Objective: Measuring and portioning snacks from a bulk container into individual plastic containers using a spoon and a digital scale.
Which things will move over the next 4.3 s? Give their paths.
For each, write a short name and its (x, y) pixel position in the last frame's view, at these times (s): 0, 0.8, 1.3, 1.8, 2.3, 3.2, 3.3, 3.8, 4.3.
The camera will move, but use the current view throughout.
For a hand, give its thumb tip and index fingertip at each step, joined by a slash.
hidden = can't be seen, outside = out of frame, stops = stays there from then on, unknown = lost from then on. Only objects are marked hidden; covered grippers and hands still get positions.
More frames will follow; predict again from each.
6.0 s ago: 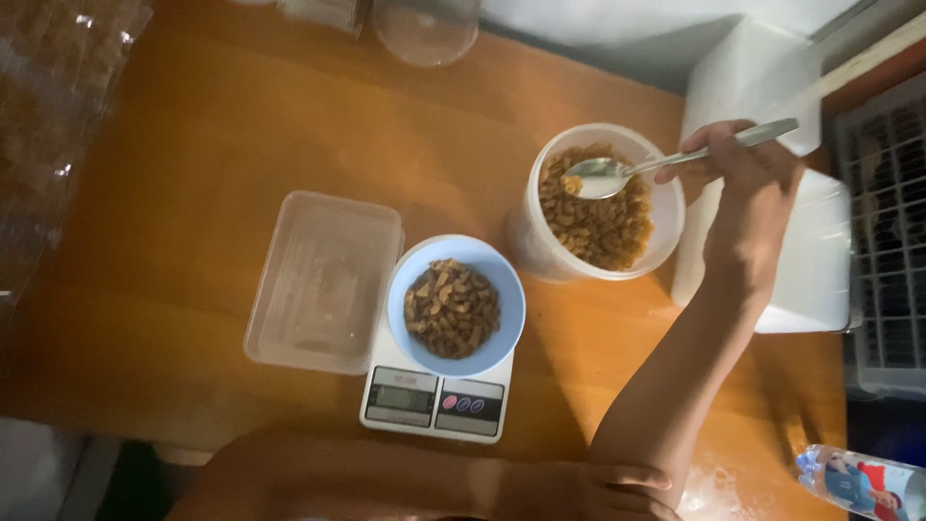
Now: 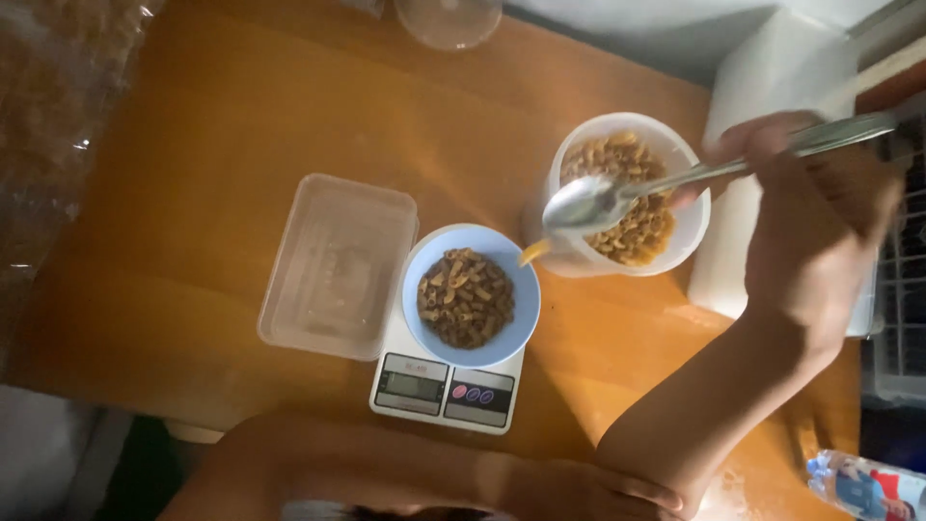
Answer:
metal spoon: (709, 171) (787, 162) (727, 307) (666, 454) (520, 409) (493, 394) (493, 394) (490, 403) (489, 434)
clear rectangular plastic container: (337, 268) (337, 268) (337, 268) (337, 268) (337, 268) (307, 353) (294, 374) (295, 420) (393, 374)
right hand: (757, 149)/(714, 158) (894, 138)/(816, 168) unknown

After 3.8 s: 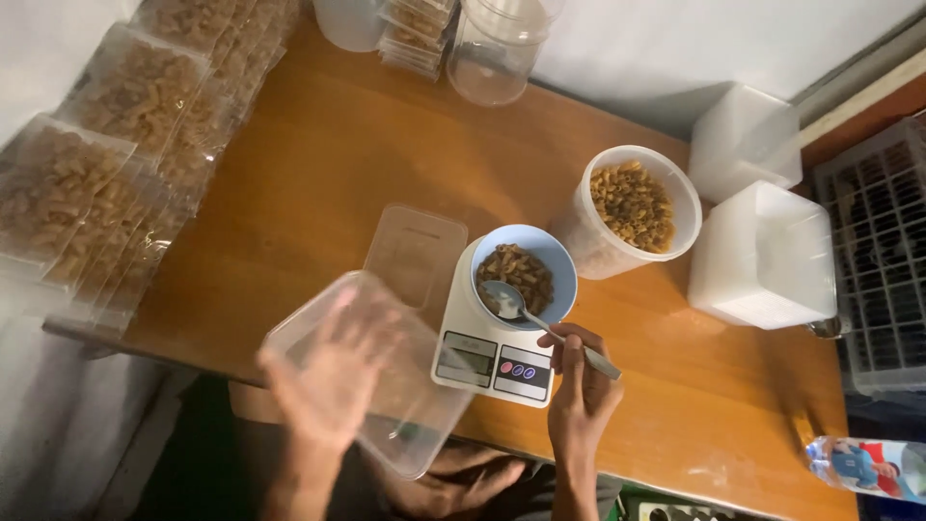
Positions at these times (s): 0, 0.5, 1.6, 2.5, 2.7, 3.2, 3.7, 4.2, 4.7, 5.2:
clear rectangular plastic container: (373, 373) (446, 348) (445, 361) stops
left hand: (266, 354)/(352, 291) (355, 302)/(431, 268) (351, 303)/(432, 275) stops

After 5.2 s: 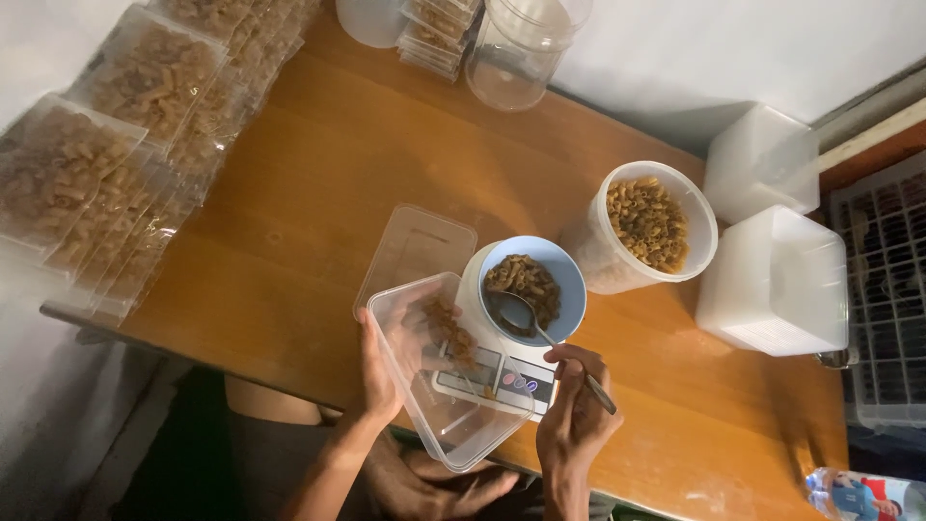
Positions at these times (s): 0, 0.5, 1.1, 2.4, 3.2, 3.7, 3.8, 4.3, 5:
metal spoon: (553, 346) (573, 354) (557, 352) (569, 352) (554, 352) (560, 355) (559, 357) (558, 359) (554, 352)
right hand: (578, 363)/(550, 357) (602, 376)/(580, 363) (586, 368)/(556, 363) (593, 381)/(571, 368) (577, 375)/(552, 367) (584, 377)/(556, 371) (584, 381)/(555, 373) (583, 384)/(556, 369) (571, 373)/(545, 367)

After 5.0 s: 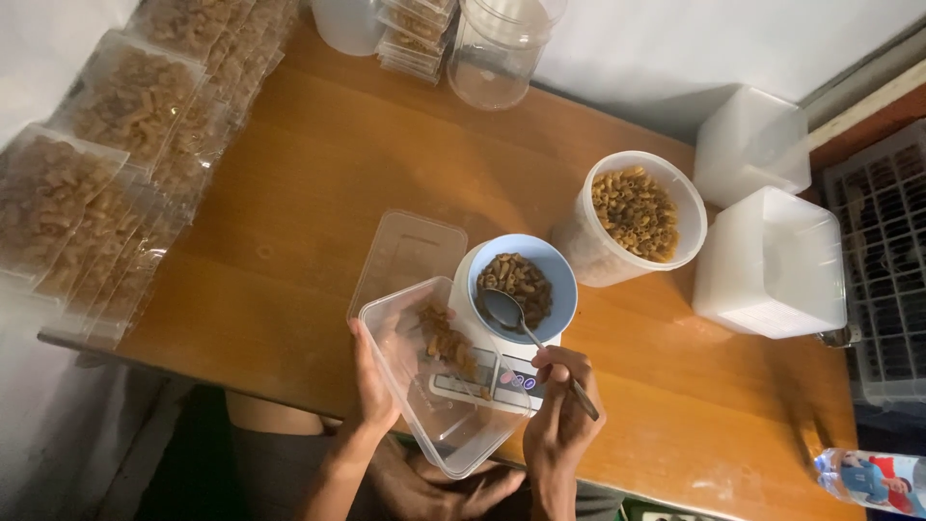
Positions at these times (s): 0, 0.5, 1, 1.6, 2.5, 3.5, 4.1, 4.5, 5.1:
right hand: (561, 368)/(535, 364) (564, 370)/(541, 365) (578, 368)/(553, 360) (577, 373)/(553, 364) (588, 381)/(560, 373) (564, 371)/(539, 364) (562, 375)/(538, 368) (571, 367)/(549, 358) (567, 365)/(541, 359)

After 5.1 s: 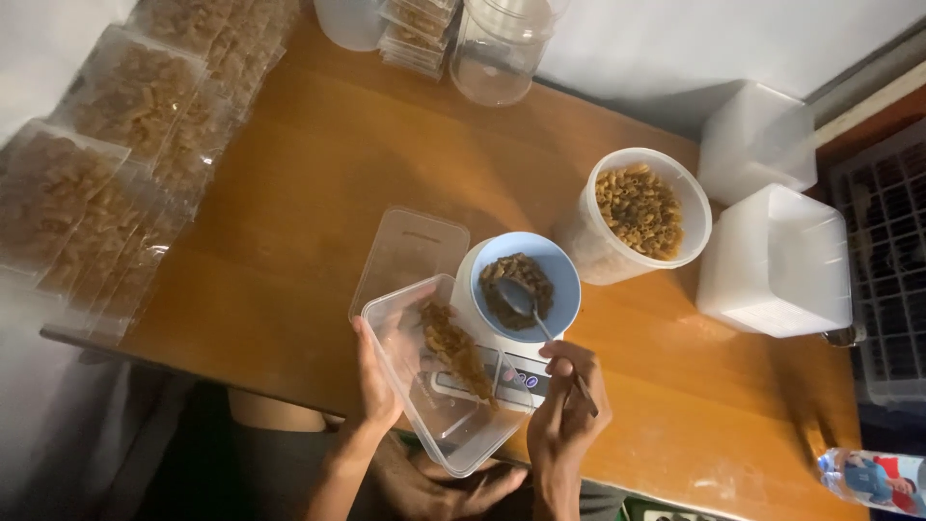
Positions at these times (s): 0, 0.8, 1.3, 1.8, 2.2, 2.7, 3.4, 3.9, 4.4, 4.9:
metal spoon: (550, 340) (545, 353) (558, 335) (582, 369) (617, 447) (509, 406) (620, 343) (638, 346) (567, 337) (557, 340)
clear rectangular plastic container: (444, 375) (441, 378) (442, 376) (445, 376) (381, 362) (405, 380) (421, 380) (439, 385) stops
left hand: (353, 317)/(428, 287) (357, 324)/(417, 293) (357, 320)/(433, 288) (357, 320)/(433, 290) (303, 320)/(396, 285) (310, 328)/(402, 286) (330, 319)/(413, 292) (351, 320)/(419, 297) (383, 358)/(371, 321) (354, 322)/(433, 298)
right hand: (569, 363)/(543, 357) (566, 370)/(541, 363) (577, 358)/(556, 349) (610, 404)/(592, 394) (643, 437)/(598, 443) (481, 409)/(488, 383) (585, 334)/(587, 319) (660, 371)/(634, 375) (587, 339)/(558, 335) (588, 345)/(554, 342)

